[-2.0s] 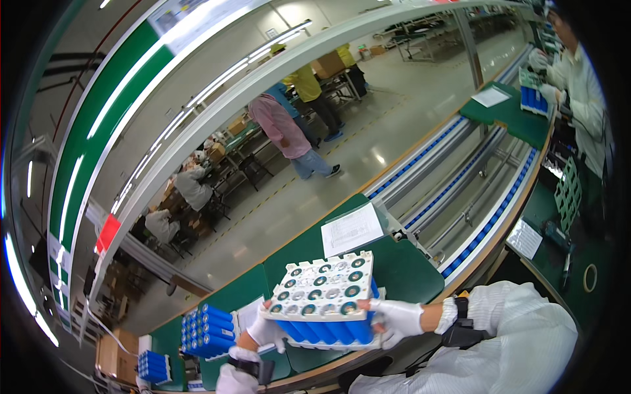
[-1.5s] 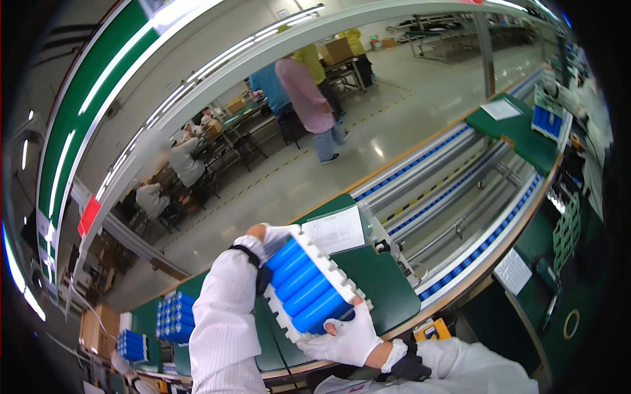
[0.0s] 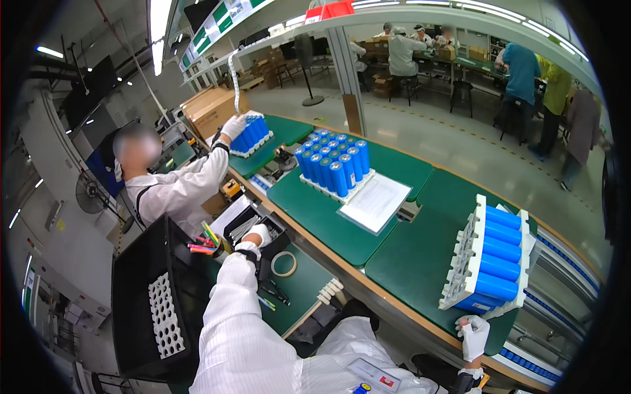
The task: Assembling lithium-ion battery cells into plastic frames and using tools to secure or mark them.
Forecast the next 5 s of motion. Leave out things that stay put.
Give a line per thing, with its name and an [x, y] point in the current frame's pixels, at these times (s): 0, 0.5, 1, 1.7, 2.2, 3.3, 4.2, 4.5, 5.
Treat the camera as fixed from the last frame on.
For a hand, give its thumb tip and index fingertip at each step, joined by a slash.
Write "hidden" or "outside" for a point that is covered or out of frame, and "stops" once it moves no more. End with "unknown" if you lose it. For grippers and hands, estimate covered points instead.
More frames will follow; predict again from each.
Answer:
left hand: [268, 240]/[265, 235] [275, 235]/[272, 233] [269, 242]/[262, 241] [325, 246]/[328, 228] [431, 322]/[441, 310] [453, 283]/[457, 279] [466, 280]/[470, 270] [462, 295]/[471, 279] [445, 324]/[444, 322]
right hand: [463, 320]/[460, 327] [463, 317]/[460, 325] [458, 320]/[456, 325] [431, 337]/[435, 333] [431, 331]/[436, 326] [467, 333]/[469, 334] [469, 333]/[471, 334] [468, 333]/[470, 333] [446, 329]/[451, 326]

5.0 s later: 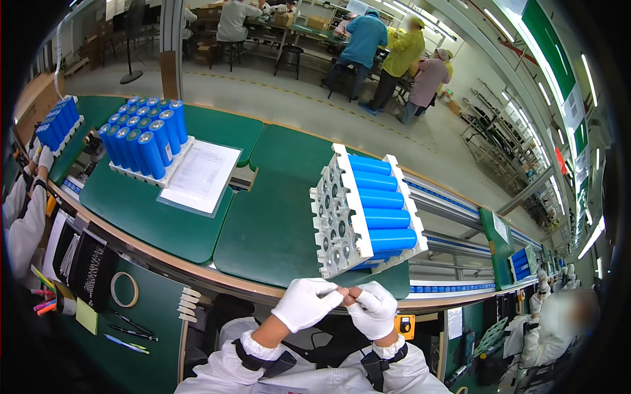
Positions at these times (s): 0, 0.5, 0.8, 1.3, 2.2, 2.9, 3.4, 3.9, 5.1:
left hand: [343, 293]/[338, 290] [322, 195]/[320, 199] [335, 181]/[332, 179] [337, 191]/[337, 192] [290, 176]/[296, 169] stops
right hand: [345, 296]/[351, 291] [350, 290]/[356, 289] [351, 290]/[358, 290] [355, 293]/[362, 294] [383, 175]/[383, 164] [385, 176]/[385, 165] [385, 173]/[384, 165] [385, 173]/[384, 163] [405, 211]/[404, 197]

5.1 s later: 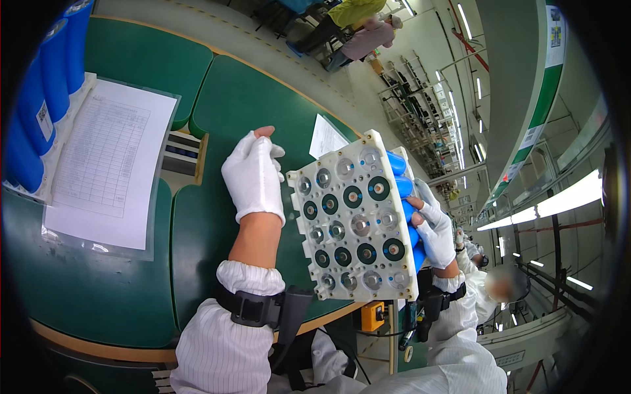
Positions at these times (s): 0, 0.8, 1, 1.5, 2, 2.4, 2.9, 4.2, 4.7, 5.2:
blue battery pack with white top and bottom frames: [357, 219] [358, 210] [361, 209] [346, 197] [331, 194] [276, 178] [257, 172] [299, 193] [292, 186] [298, 187]
teal Makita cordless screwdriver: hidden hidden hidden [413, 320] [413, 320] [413, 320] [410, 319] [389, 267] [395, 267] [396, 267]
left hand: [263, 140]/[271, 129] [276, 150]/[284, 140] [334, 250]/[331, 227] [371, 279]/[355, 250] [345, 277]/[329, 245] [260, 237]/[242, 220] [207, 226]/[199, 198] [316, 278]/[277, 227] [288, 267]/[262, 239] [302, 272]/[270, 235]
right hand: [412, 219]/[408, 199] [412, 204]/[408, 187] [422, 196]/[422, 178] [343, 268]/[347, 258] [340, 278]/[340, 271] [320, 321]/[315, 307] [406, 329]/[411, 335] [408, 281]/[392, 277] [414, 273]/[396, 286] [413, 280]/[403, 274]

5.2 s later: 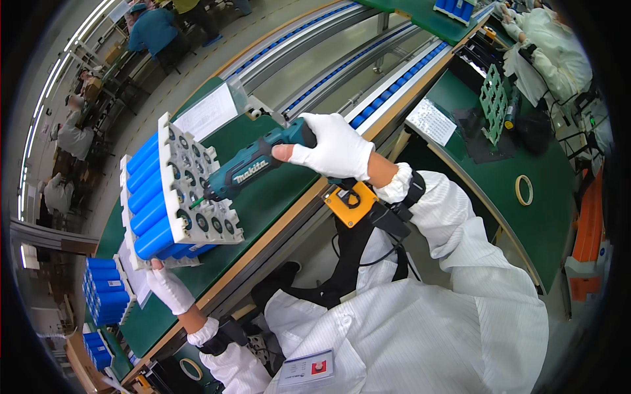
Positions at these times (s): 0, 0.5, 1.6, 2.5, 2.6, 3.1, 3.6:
blue battery pack with white top and bottom frames: [177, 193] [176, 196] [181, 200] [175, 214] [177, 212] [178, 208] [176, 213]
teal Makita cordless screwdriver: [256, 164] [254, 168] [253, 100] [228, 92] [229, 89] [228, 94] [236, 82]
left hand: [150, 263]/[154, 250] [148, 260]/[160, 265] [107, 246]/[127, 223] [122, 212]/[145, 208] [123, 212]/[144, 208] [121, 211]/[136, 207] [118, 217]/[126, 213]
right hand: [276, 161]/[304, 143] [265, 159]/[300, 150] [270, 97]/[300, 103] [236, 107]/[268, 97] [238, 108]/[271, 97] [241, 108]/[268, 98] [260, 85]/[293, 90]

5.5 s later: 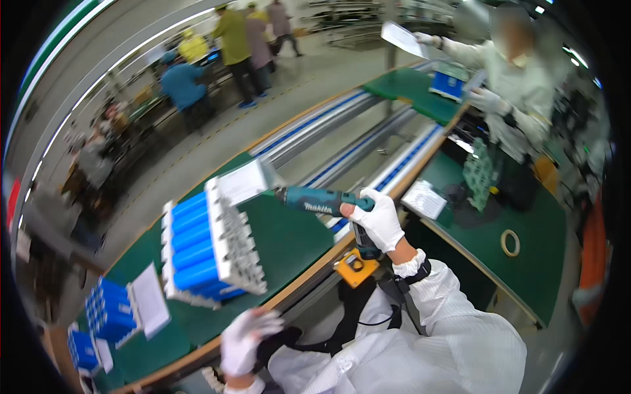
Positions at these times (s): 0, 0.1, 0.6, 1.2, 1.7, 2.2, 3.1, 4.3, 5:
blue battery pack with white top and bottom frames: [211, 246] [211, 246] [211, 246] [197, 259] [194, 258] [187, 268] [188, 263] [193, 219] [217, 251]
teal Makita cordless screwdriver: [325, 203] [376, 201] [457, 207] [454, 238] stops
left hand: [262, 329]/[266, 310] [197, 350]/[202, 328] [117, 272]/[123, 266] [174, 221]/[179, 213] [181, 213]/[182, 203] [175, 293]/[168, 289] [167, 284]/[172, 286] [157, 225]/[165, 230] [167, 261]/[180, 265]
right hand: [341, 205]/[352, 208] [390, 206]/[396, 211] [465, 204]/[474, 212] [257, 299]/[267, 280] [244, 268]/[257, 261] [242, 208]/[242, 208] [236, 234]/[244, 231] [209, 176]/[218, 183] [235, 196]/[245, 209]

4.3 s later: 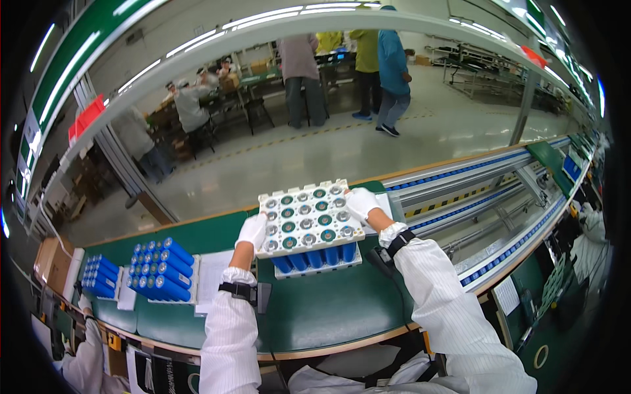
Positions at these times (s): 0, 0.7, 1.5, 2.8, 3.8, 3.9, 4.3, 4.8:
blue battery pack with white top and bottom frames: [310, 227] [330, 275] stops
small beige tape strip: hidden hidden hidden [306, 380] [331, 304] [332, 303] [348, 301] [341, 283]
left hand: [264, 212]/[268, 219] [269, 261]/[278, 266] [249, 349]/[248, 351] [300, 379]/[276, 375] [325, 315]/[308, 302] [325, 314]/[308, 301] [344, 311]/[314, 295] [276, 321]/[248, 312]
right hand: [344, 191]/[347, 200] [375, 230]/[371, 242] [370, 330]/[375, 331] [342, 363]/[339, 358] [344, 315]/[347, 315] [344, 315]/[349, 315] [357, 308]/[372, 315] [364, 314]/[376, 318]

